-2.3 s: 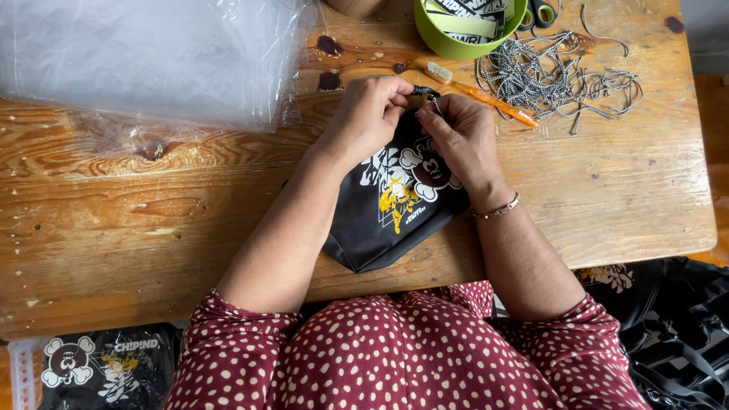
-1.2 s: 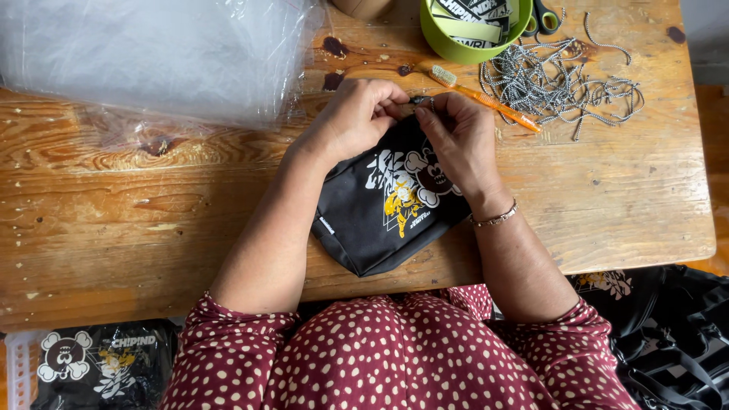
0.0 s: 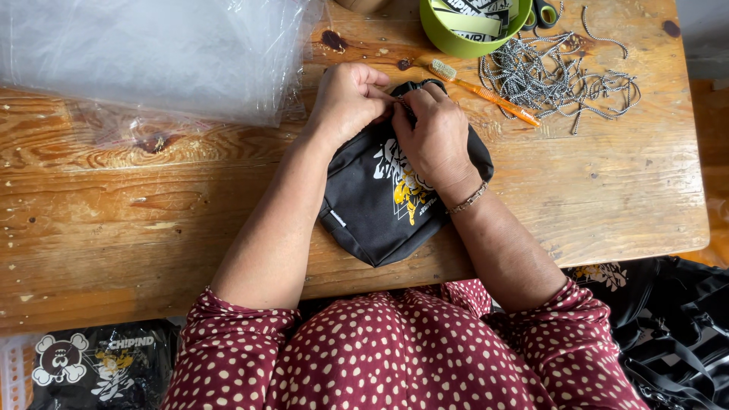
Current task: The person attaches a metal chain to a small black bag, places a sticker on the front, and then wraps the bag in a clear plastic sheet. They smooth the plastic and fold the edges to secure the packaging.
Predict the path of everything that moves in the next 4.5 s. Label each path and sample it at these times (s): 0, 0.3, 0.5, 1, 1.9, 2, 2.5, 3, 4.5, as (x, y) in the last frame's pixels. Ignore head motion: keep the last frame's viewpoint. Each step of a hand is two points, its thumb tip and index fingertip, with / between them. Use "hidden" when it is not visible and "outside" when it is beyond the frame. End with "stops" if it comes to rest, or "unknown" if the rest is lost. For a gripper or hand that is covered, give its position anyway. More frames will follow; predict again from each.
skull-and-bones tag with ball chain: (417, 173) (419, 174) (417, 174) (419, 172) (421, 168) (422, 169) (422, 170) (427, 168) (412, 152)
left hand: (385, 108)/(392, 84) (385, 107)/(391, 87) (377, 105)/(387, 89) (380, 106)/(386, 84) (396, 102)/(390, 87) (392, 106)/(390, 88) (388, 109)/(388, 85) (387, 90)/(384, 66) (411, 104)/(409, 105)
right hand: (399, 107)/(405, 108) (399, 107)/(408, 109) (396, 106)/(405, 108) (395, 108)/(403, 113) (394, 104)/(412, 118) (393, 105)/(408, 116) (392, 109)/(406, 115) (415, 103)/(406, 105) (422, 98)/(418, 110)

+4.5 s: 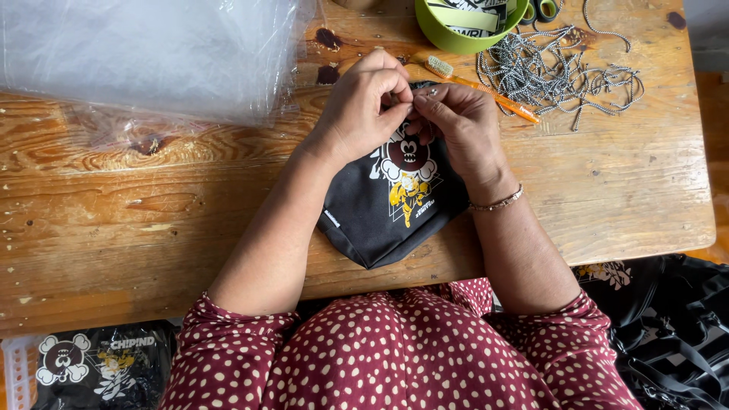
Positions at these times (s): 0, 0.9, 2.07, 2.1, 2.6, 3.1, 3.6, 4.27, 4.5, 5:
left hand: (406, 103)/(404, 104) (402, 97)/(397, 81) (409, 97)/(409, 83) (410, 97)/(409, 86) (407, 101)/(416, 79) (413, 102)/(415, 104) (408, 108)/(405, 111) (405, 119)/(410, 106) (403, 109)/(418, 103) (406, 103)/(406, 111)
right hand: (417, 97)/(413, 109) (398, 105)/(406, 105) (408, 96)/(427, 90) (408, 96)/(426, 95) (409, 111)/(404, 111) (417, 96)/(420, 104) (415, 100)/(419, 105) (418, 114)/(419, 107) (425, 115)/(416, 107) (416, 109)/(410, 107)

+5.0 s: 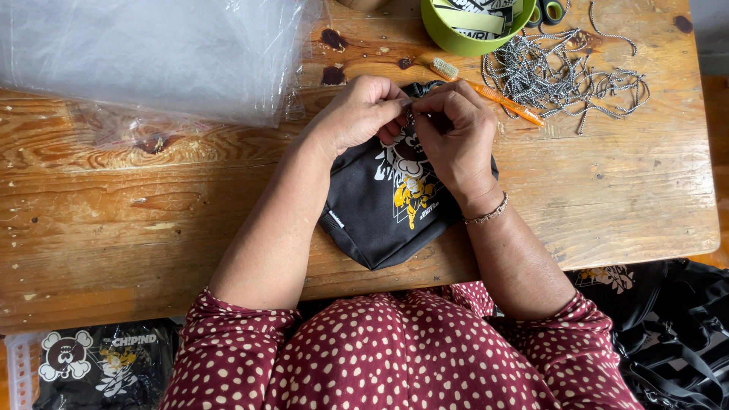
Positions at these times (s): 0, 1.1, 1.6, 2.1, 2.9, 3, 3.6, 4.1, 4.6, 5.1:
skull-and-bones tag with ball chain: (409, 149) (409, 148) (412, 146) (411, 145) (411, 146) (412, 146) (409, 139) (414, 135) (414, 143) (417, 141)
left hand: (410, 104)/(411, 111) (408, 110)/(414, 112) (406, 112)/(415, 110) (408, 115)/(421, 102) (414, 93)/(412, 107) (415, 97)/(417, 106) (402, 84)/(398, 97) (397, 82)/(398, 90) (415, 101)/(409, 91) (421, 105)/(411, 96)
right hand: (421, 110)/(416, 108) (425, 114)/(418, 114) (420, 109)/(425, 107) (426, 113)/(429, 111) (423, 104)/(421, 112) (423, 106)/(421, 112) (423, 115)/(426, 122) (439, 114)/(440, 121) (412, 123)/(411, 95) (402, 148)/(419, 115)

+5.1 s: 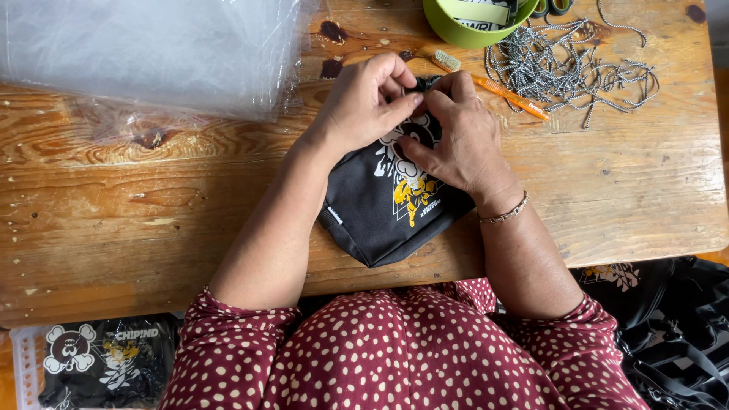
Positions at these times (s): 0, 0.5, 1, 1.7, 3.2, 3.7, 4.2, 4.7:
small black printed bag: (399, 180) (396, 179) (408, 185) (398, 146) (406, 144) stops
skull-and-bones tag with ball chain: (418, 137) (418, 142) (429, 148) (418, 130) (443, 132) stops
left hand: (421, 100)/(412, 90) (399, 122)/(418, 114) (393, 181)/(385, 135) (395, 179)/(380, 105) outside outside outside outside
right hand: (402, 144)/(420, 110) (405, 152)/(412, 101) (408, 171)/(419, 119) (406, 138)/(398, 98) outside outside outside outside

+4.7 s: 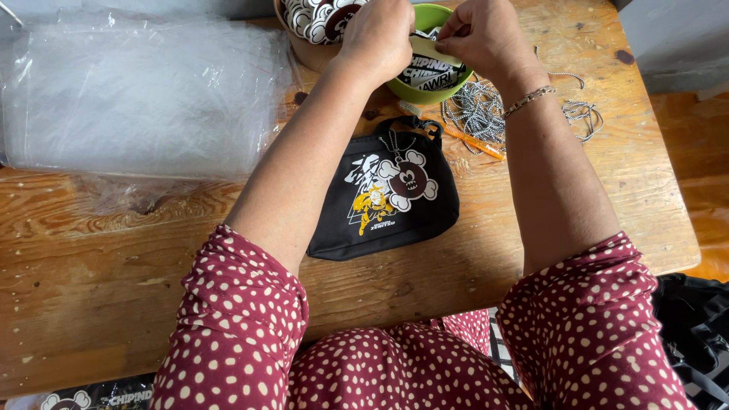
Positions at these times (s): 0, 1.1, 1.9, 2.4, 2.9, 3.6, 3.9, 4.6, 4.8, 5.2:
small black printed bag: (385, 191) (385, 191) (385, 191) (385, 191) (366, 187) (364, 189) (365, 187) (368, 192) (372, 187) (376, 188)
black CHIPIND sticker: (431, 50) (416, 92) (349, 228) (342, 245) (340, 245) (347, 244) (347, 244) (363, 244) stops
left hand: (390, 42)/(396, 49) (397, 83)/(395, 98) (328, 229)/(333, 222) (336, 255)/(333, 235) (330, 248)/(326, 241) (342, 269)/(332, 254) (342, 263)/(332, 255) (372, 232)/(341, 179) (370, 229)/(348, 178) (369, 232)/(352, 177)
right hand: (437, 50)/(439, 43) (439, 82)/(446, 78) (380, 219)/(375, 209) (373, 233)/(375, 220) (367, 235)/(372, 224) (371, 258)/(379, 235) (368, 258)/(374, 239) (384, 198)/(379, 170) (385, 199)/(381, 162) (393, 207)/(387, 160)

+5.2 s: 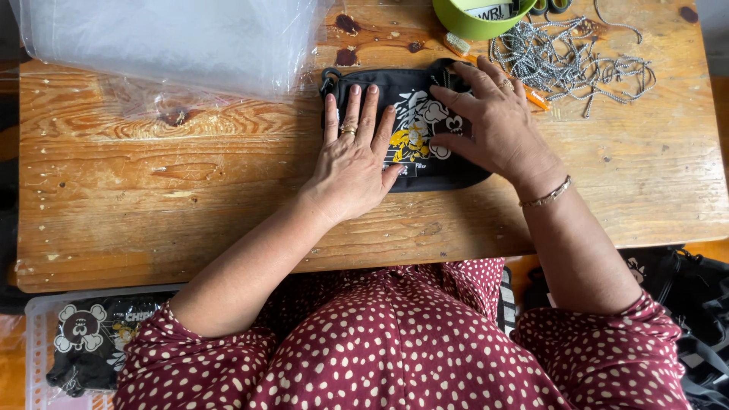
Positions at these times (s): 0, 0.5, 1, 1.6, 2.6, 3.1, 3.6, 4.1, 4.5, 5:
skull-and-bones tag with ball chain: (447, 123) hidden hidden (466, 130) (435, 108) (443, 98) stops
black CHIPIND sticker: (403, 171) (399, 173) (387, 167) (388, 166) (403, 165) stops
orange toothbrush: (501, 74) (501, 74) (501, 74) (501, 74) (501, 74) (501, 74) (497, 69) (496, 73) (414, 124) (452, 80)
left hand: (403, 167)/(393, 106) (400, 169)/(400, 109) (405, 106)/(405, 72) (400, 126)/(409, 82) (393, 129)/(382, 89) (406, 128)/(395, 90) (411, 131)/(394, 90) (411, 132)/(398, 91) (408, 119)/(369, 53) (418, 131)/(378, 60)
right hand: (432, 143)/(433, 90) (408, 149)/(427, 88) (416, 125)/(449, 67) (388, 151)/(408, 100) (402, 140)/(435, 90) (462, 98)/(455, 87) (503, 79)/(508, 74) (514, 86)/(514, 81) (416, 123)/(428, 130) (469, 81)/(474, 88)

